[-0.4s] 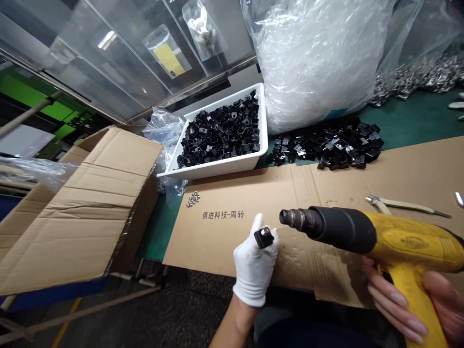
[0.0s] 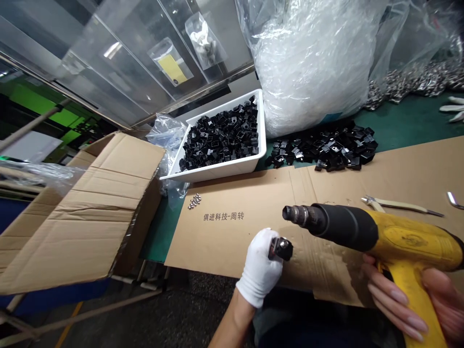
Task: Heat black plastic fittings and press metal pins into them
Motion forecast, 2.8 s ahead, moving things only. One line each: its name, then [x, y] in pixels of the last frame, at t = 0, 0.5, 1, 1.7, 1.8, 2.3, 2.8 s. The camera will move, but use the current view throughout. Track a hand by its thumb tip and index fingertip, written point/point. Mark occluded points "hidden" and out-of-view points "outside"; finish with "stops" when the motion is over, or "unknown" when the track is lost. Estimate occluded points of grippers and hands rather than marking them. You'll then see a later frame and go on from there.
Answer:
yellow heat gun: [384, 238] [379, 239] [375, 239] stops
red and black pliers: [274, 249] [260, 226] stops
black plastic fitting: [284, 249] [269, 226] stops
small metal pin: [284, 246] [268, 224] stops
left hand: [277, 240]/[280, 249] [263, 216]/[262, 221] [260, 215]/[259, 219] stops
right hand: [431, 274]/[374, 264] [419, 276]/[367, 267] stops

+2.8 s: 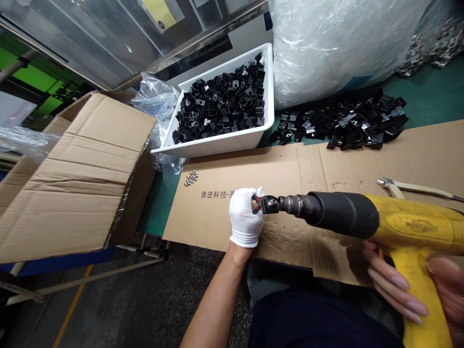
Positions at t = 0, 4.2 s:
yellow heat gun: [387, 223] outside
red and black pliers: [257, 205] [274, 233]
black plastic fitting: [270, 204] [289, 217]
small metal pin: [270, 202] [292, 216]
left hand: [259, 195]/[258, 197] [279, 237]/[284, 242]
right hand: [433, 262]/[373, 250] [445, 208]/[435, 187]

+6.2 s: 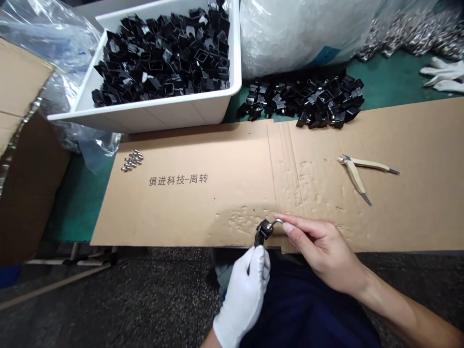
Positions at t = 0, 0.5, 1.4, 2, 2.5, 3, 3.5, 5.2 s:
red and black pliers: [259, 243] [257, 246] [260, 248] [261, 248] [263, 248] [264, 254] [265, 252] hidden
bent metal hex key: [279, 220] [274, 222] [276, 229] [276, 230] [280, 229] [281, 228] [282, 228] [129, 161]
small metal pin: [270, 227] [267, 228] [268, 231] [269, 231] [270, 230] [273, 233] [276, 232] [124, 165]
left hand: [262, 248]/[269, 268] [266, 255]/[270, 274] [262, 251]/[269, 272] [262, 249]/[269, 269] [265, 250]/[274, 266] stops
right hand: [286, 228]/[273, 216] [282, 232]/[272, 220] [285, 243]/[276, 224] [284, 247]/[278, 225] [284, 246]/[280, 228] [287, 236]/[280, 226] [286, 228]/[279, 227] [125, 169]/[135, 165]

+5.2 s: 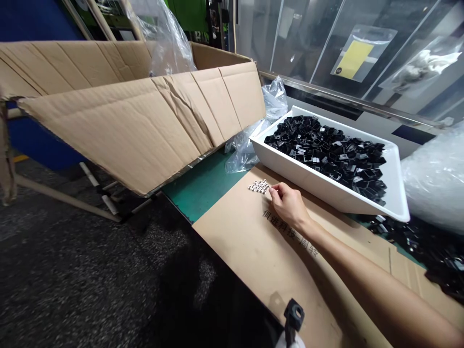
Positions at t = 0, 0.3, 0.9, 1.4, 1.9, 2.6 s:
red and black pliers: hidden hidden [316, 140] [424, 245] [434, 257] [435, 263]
bent metal hex key: [273, 187] [313, 210] [348, 246] [383, 282] [377, 276] [377, 277]
right hand: [268, 190]/[271, 190] [315, 213]/[311, 215] unknown

